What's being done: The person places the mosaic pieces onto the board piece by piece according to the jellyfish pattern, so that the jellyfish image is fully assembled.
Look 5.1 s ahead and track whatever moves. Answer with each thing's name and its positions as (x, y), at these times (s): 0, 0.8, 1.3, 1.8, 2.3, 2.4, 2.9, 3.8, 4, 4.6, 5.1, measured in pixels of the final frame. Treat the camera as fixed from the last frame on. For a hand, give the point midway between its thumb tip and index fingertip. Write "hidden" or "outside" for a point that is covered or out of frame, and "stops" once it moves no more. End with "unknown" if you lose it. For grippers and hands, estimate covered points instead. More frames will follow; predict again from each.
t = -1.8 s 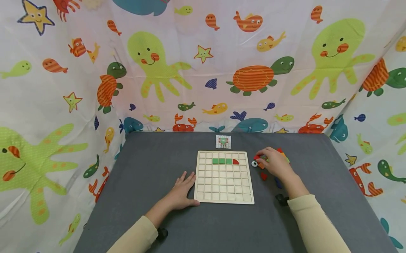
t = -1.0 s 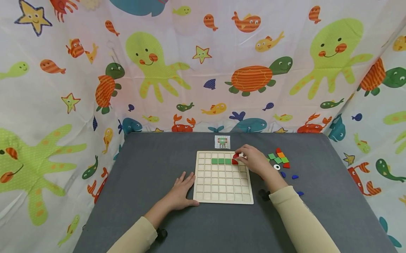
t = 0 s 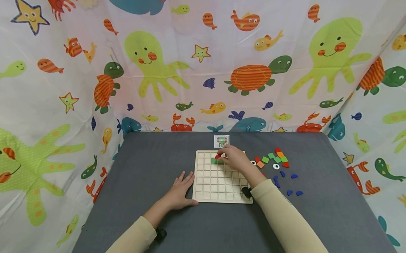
red quarter-circle tile: (218, 157) (207, 160) stops
orange square tile: (261, 164) (261, 164) (261, 164) (261, 164) (261, 164) (261, 164) (260, 164) (260, 164) (260, 164) (261, 163) (250, 161)
right hand: (219, 157) (209, 159) (208, 161) (212, 156) (224, 155) (227, 155) (242, 156) (260, 164) (260, 165) (261, 163) (251, 161)

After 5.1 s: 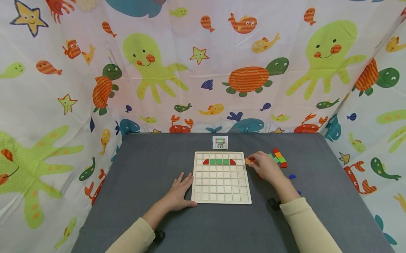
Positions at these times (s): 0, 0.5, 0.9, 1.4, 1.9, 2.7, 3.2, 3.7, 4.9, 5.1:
orange square tile: (248, 162) (239, 163) (235, 166) stops
right hand: (249, 162) (241, 163) (236, 166) (234, 168) (234, 168) (253, 169) (259, 175) stops

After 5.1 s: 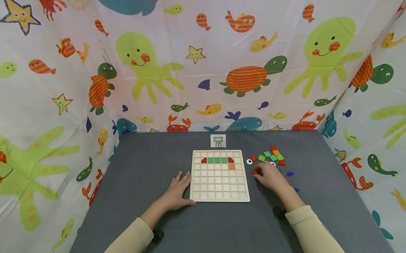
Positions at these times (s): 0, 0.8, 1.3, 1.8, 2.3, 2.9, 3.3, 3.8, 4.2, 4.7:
red quarter-circle tile: (255, 172) (238, 170) (233, 173) stops
right hand: (255, 173) (238, 171) (232, 174) (232, 174) (239, 169) (249, 167) (261, 162) (277, 156) (280, 157) (282, 158)

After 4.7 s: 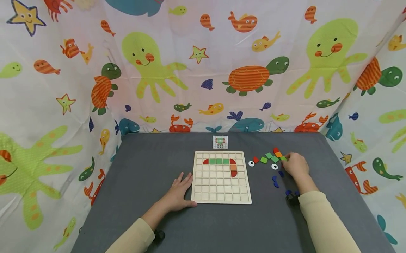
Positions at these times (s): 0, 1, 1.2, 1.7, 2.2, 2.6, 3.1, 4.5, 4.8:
light green square tile: (283, 159) (267, 157) (258, 158) (245, 162) (234, 167) (228, 173) stops
right hand: (284, 159) (263, 157) (257, 159) (245, 162) (234, 167) (229, 173) (228, 175) (255, 157) (264, 157)

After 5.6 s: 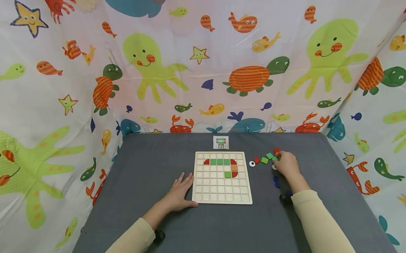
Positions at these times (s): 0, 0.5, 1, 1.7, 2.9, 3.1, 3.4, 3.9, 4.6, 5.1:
dark green square tile: (275, 159) (275, 158) (265, 158) (244, 163) (221, 173) stops
right hand: (275, 157) (275, 157) (265, 157) (243, 164) (222, 173) (221, 175) (221, 175) (220, 175) (239, 164) (254, 159)

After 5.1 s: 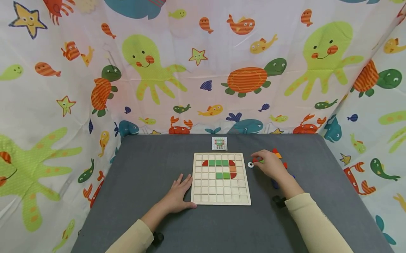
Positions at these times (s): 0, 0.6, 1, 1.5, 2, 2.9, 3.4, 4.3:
light green square tile: (262, 161) (263, 161) (262, 161) (258, 160) (243, 161) (219, 169) (214, 174) (212, 175)
right hand: (253, 160) (262, 160) (263, 161) (258, 160) (243, 161) (220, 170) (214, 174) (212, 174)

